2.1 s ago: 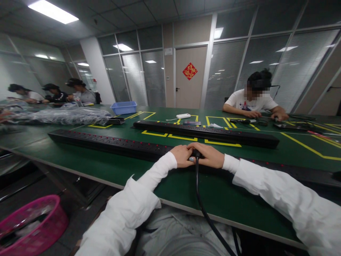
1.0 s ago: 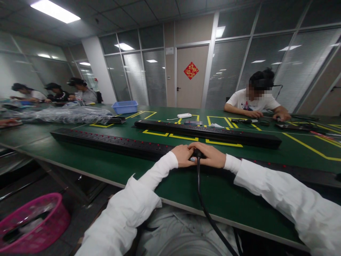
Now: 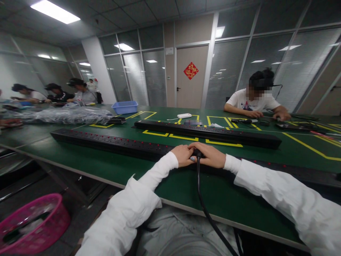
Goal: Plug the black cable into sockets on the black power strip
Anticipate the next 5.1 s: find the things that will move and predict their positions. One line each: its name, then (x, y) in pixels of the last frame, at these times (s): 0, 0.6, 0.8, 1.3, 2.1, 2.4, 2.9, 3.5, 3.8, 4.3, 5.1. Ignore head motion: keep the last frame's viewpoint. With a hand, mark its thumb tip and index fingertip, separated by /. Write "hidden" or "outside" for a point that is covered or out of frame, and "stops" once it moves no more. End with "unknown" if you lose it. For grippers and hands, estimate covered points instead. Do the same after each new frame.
black power cable with plug: (199, 188) (198, 188) (198, 188) (198, 189) (198, 187) (199, 188) (201, 186) (202, 189) (217, 184) (228, 185) (227, 186)
left hand: (196, 159)/(193, 152) (196, 157)/(193, 152) (196, 157)/(193, 152) (196, 156)/(192, 152) (196, 156)/(192, 153) (197, 156)/(190, 155) (197, 153)/(193, 152) (199, 159)/(193, 155) (202, 163)/(197, 151) stops
right hand: (194, 158)/(189, 148) (194, 158)/(189, 148) (194, 158)/(189, 148) (194, 158)/(189, 148) (194, 157)/(189, 148) (194, 157)/(189, 148) (194, 154)/(190, 144) (196, 157)/(189, 149) (202, 148)/(196, 144) (209, 149)/(203, 147) (208, 148)/(203, 148)

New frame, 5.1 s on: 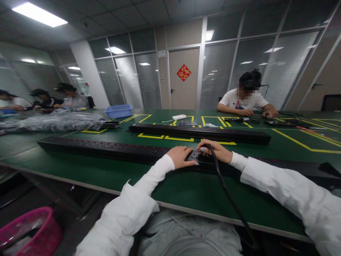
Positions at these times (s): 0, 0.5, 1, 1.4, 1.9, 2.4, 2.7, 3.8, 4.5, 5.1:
black power cable with plug: (223, 183) (220, 184) (219, 185) (217, 185) (215, 186) (214, 186) (211, 186) (210, 191) (210, 190) (185, 190)
left hand: (197, 164)/(194, 150) (197, 164)/(194, 150) (197, 164)/(193, 150) (197, 164)/(193, 150) (197, 164)/(193, 150) (197, 164)/(193, 151) (197, 164)/(193, 151) (197, 163)/(193, 150) (197, 163)/(193, 150) (187, 163)/(182, 151)
right hand: (203, 148)/(198, 149) (202, 149)/(199, 151) (202, 150)/(199, 150) (202, 152)/(199, 152) (202, 153)/(199, 153) (201, 154)/(200, 155) (201, 154)/(197, 154) (202, 160)/(196, 160) (199, 159)/(191, 143) (180, 161)/(173, 143)

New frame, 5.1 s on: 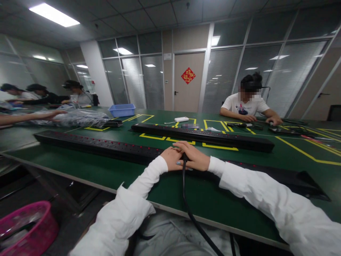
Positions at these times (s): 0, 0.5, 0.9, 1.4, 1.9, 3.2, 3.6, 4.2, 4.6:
left hand: (187, 166)/(183, 154) (184, 163)/(182, 157) (184, 163)/(181, 156) (184, 163)/(182, 156) (184, 162)/(180, 158) (183, 157)/(179, 155) (183, 158)/(180, 154) (182, 160)/(179, 155) (181, 159)/(179, 156)

